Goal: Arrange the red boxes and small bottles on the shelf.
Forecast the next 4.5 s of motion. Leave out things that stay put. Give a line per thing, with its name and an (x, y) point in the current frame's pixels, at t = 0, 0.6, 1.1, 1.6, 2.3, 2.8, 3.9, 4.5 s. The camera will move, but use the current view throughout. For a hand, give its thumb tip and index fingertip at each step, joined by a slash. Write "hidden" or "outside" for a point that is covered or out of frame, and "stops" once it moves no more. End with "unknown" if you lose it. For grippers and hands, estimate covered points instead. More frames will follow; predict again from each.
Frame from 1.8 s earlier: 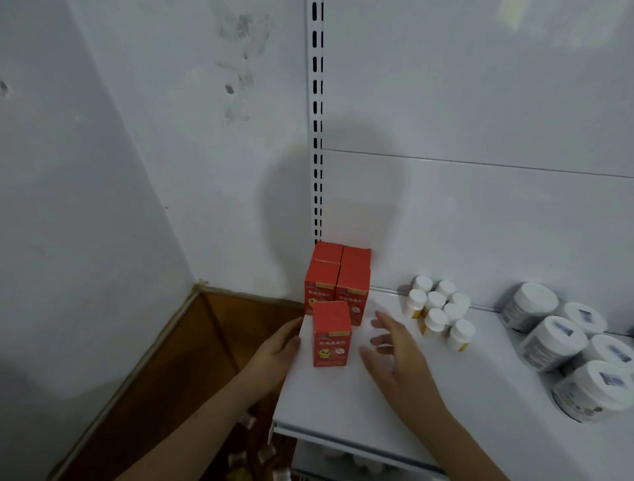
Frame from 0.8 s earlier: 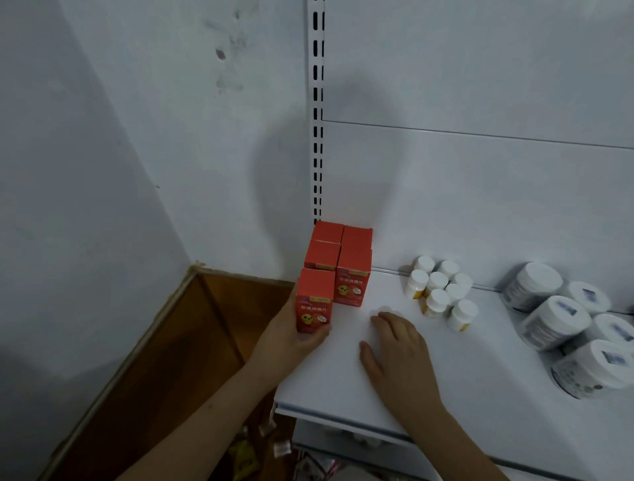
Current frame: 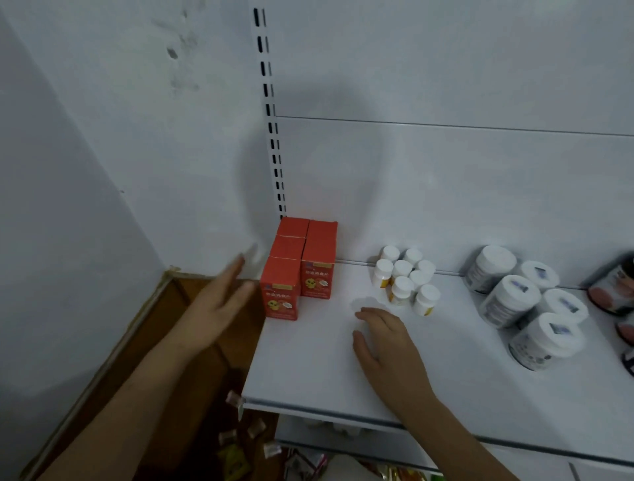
small white bottle with yellow label: (426, 269) (426, 269) (426, 269) (426, 269) (426, 269) (426, 269) (414, 285) (413, 284)
small white bottle with yellow label: (418, 280) (418, 280) (418, 280) (418, 280) (418, 280) (418, 280) (418, 280) (419, 317)
small white bottle with yellow label: (426, 300) (426, 300) (426, 300) (426, 300) (426, 300) (426, 300) (426, 300) (433, 324)
left hand: (260, 283)/(246, 253) (401, 266)/(402, 249) (402, 266)/(403, 254) (391, 276)/(390, 266) (393, 271)/(393, 265) (384, 283)/(385, 268) (394, 294)/(385, 290) (418, 333)/(419, 307)
right hand: (356, 333)/(358, 313) (447, 286)/(447, 268) (417, 259)/(409, 261) (423, 277)/(422, 279) (407, 266)/(417, 262) (424, 274)/(427, 268) (412, 279)/(419, 287) (427, 336)/(430, 318)

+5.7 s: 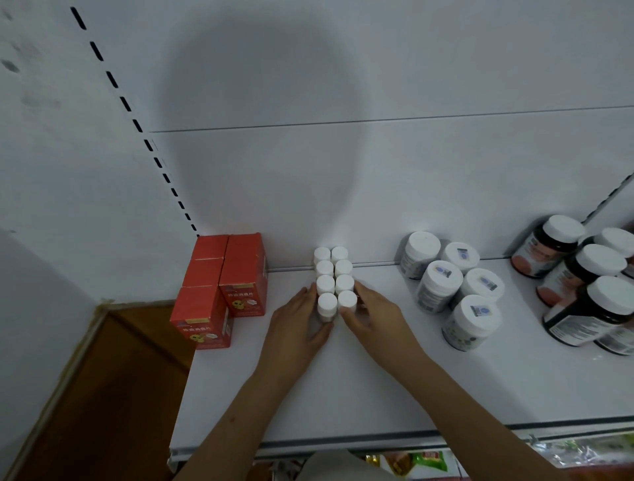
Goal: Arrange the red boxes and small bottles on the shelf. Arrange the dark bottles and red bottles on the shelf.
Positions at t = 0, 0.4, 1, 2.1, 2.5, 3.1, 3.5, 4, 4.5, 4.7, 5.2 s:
white jar with blue sticker: (439, 285) (439, 285) (439, 285) (437, 286) (439, 281) (432, 274) stops
white jar with blue sticker: (480, 286) (480, 286) hidden (481, 287) (478, 274) (465, 275) stops
white jar with blue sticker: (471, 322) (471, 322) (471, 322) (471, 322) (471, 322) (471, 322) (467, 323) (443, 306) stops
left hand: (336, 318)/(322, 281) (333, 319)/(317, 284) (405, 272)/(409, 255) (436, 289)/(431, 264) (454, 291)/(441, 265) (433, 304)/(417, 271) (432, 354)/(419, 324) (421, 351)/(416, 324) (413, 343)/(414, 326) (422, 344)/(426, 343) (629, 276)/(632, 263)
right hand: (340, 305)/(342, 283) (340, 308)/(344, 285) (472, 258)/(479, 230) (493, 296)/(483, 269) (479, 289)/(479, 263) (500, 288)/(500, 269) (470, 358)/(481, 310) (435, 328)/(447, 302) (437, 332)/(450, 301) (501, 331)/(512, 302) outside

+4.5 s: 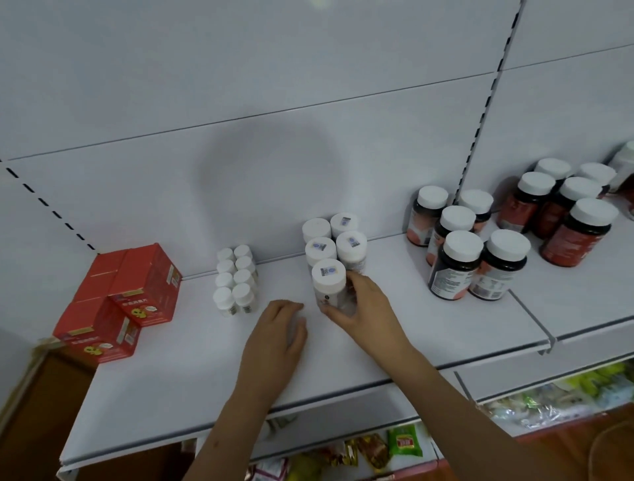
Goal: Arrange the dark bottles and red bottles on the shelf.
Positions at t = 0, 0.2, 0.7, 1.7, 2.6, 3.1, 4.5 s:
dark bottle with white cap: (426, 214) (426, 214) (426, 214) (431, 199) (437, 197) stops
dark bottle with white cap: (474, 207) (474, 207) (474, 207) (468, 202) (472, 192) stops
dark bottle with white cap: (498, 264) (498, 264) (498, 264) (498, 264) (510, 251) (481, 227) (480, 224)
left hand: (301, 320)/(304, 305) (290, 316)/(301, 315) (450, 224)/(452, 213) (477, 214)/(433, 207) (482, 290)/(444, 259) (488, 284)/(438, 259) (454, 291)/(424, 268)
right hand: (320, 306)/(335, 277) (363, 293)/(375, 266) (537, 211)/(537, 195) (462, 206)/(462, 193) (503, 277)/(501, 244) (474, 256)/(477, 224) (489, 194)/(458, 197)

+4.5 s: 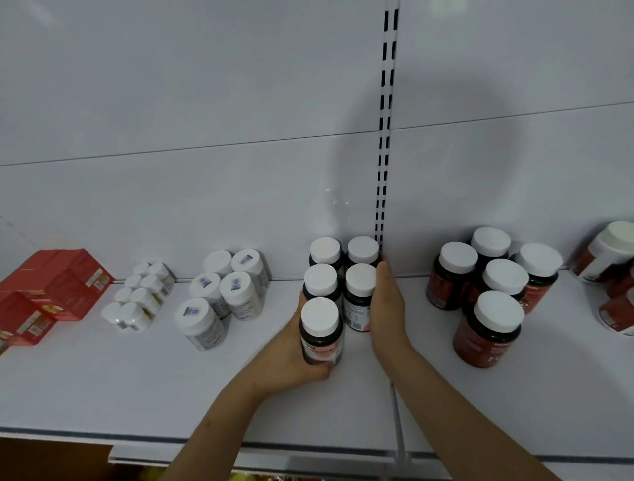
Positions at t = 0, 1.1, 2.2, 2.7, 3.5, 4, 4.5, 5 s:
dark bottle with white cap: (321, 331) (309, 328) stops
red Fe bottle with white cap: (451, 275) (451, 275) (442, 266) (441, 264) (439, 251) stops
red Fe bottle with white cap: (488, 246) (488, 246) (478, 255) (480, 258) (482, 249) stops
red Fe bottle with white cap: (501, 283) (501, 283) (501, 283) (501, 283) (505, 310) (492, 294) stops
red Fe bottle with white cap: (488, 328) (488, 328) (488, 328) (488, 328) (474, 325) (450, 295) (447, 288) (447, 288)
red Fe bottle with white cap: (534, 274) (534, 274) (534, 274) (534, 274) (534, 274) (534, 274) (534, 274) (564, 306)
left hand: (323, 361)/(312, 326) (397, 249)/(408, 238) (459, 257)/(431, 247) (457, 257)/(420, 242) (492, 324)/(463, 300) (469, 294)/(449, 261) (453, 331)/(426, 282) (445, 350)/(421, 302)
right hand: (380, 263)/(376, 253) (548, 239)/(544, 218) (469, 239)/(508, 243) (485, 224)/(514, 241) (514, 298)/(485, 269) (493, 285)/(496, 260) (548, 274)/(558, 241) (543, 317)/(570, 286)

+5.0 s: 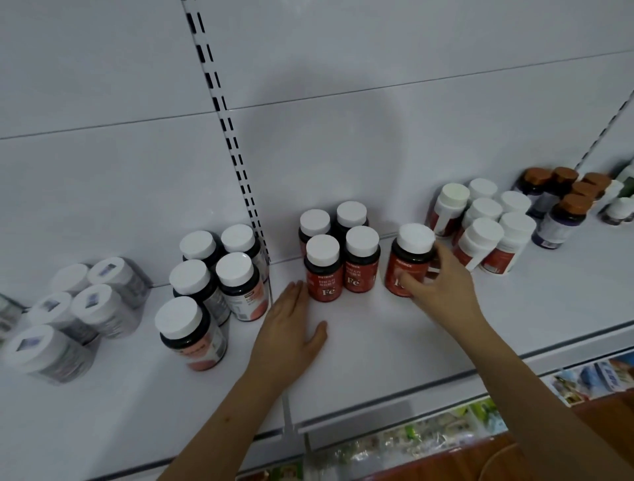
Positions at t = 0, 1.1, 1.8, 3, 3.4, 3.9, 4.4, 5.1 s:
red Fe bottle with white cap: (409, 260) (339, 300) stops
white bottle with red label: (449, 208) (449, 208) (449, 208) (459, 198) (443, 196) (438, 197) stops
white bottle with red label: (481, 189) (481, 189) (481, 189) (482, 191) (468, 184) (463, 191) stops
white bottle with red label: (477, 243) (477, 243) (477, 243) (477, 243) (477, 243) (477, 243) (474, 237) (457, 223)
left hand: (324, 320)/(304, 279) (307, 354)/(310, 329) (478, 338)/(483, 309) (468, 200)/(455, 191) (453, 194)/(436, 185) (480, 205)/(459, 193) (483, 244)/(465, 219) (464, 225)/(440, 200)
right hand: (398, 273)/(416, 242) (343, 333)/(374, 294) (625, 240)/(623, 216) (475, 191)/(481, 194) (460, 185)/(481, 186) (485, 183)/(493, 182) (482, 209)/(483, 195) (477, 206)/(482, 192)

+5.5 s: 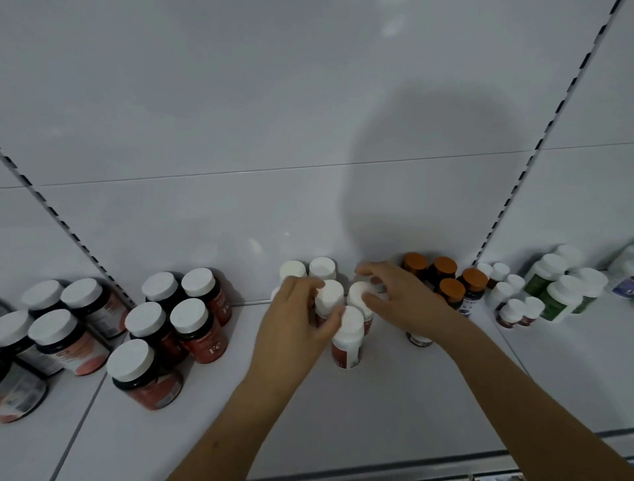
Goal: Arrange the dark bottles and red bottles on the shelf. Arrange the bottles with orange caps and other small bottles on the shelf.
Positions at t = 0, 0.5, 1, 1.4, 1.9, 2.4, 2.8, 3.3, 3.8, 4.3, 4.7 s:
white bottle with red label: (362, 304) (365, 322) (328, 333) (330, 329) (327, 325) (326, 329) stops
white bottle with red label: (348, 338) (337, 348) (293, 334) stops
dark bottle with orange cap: (414, 267) (414, 267) (414, 267) (414, 267) (414, 267) (414, 267) (414, 267) (414, 267) (417, 269) (407, 269) (428, 270)
left hand: (342, 308)/(326, 288) (355, 358)/(341, 332) (308, 339)/(292, 300) (307, 370)/(283, 311) (315, 365)/(305, 307) (313, 369)/(300, 303) (292, 355)/(266, 315) (441, 318)/(438, 297) (436, 268)/(427, 254) (421, 271)/(414, 258) (428, 268)/(408, 258)
right hand: (362, 292)/(355, 270) (359, 311)/(362, 304) (321, 329)/(324, 307) (312, 349)/(343, 285) (305, 356)/(335, 286) (301, 366)/(324, 294) (360, 316)/(384, 265) (479, 252)/(485, 228) (441, 269)/(452, 272) (434, 258)/(454, 265) (465, 242)/(469, 249)

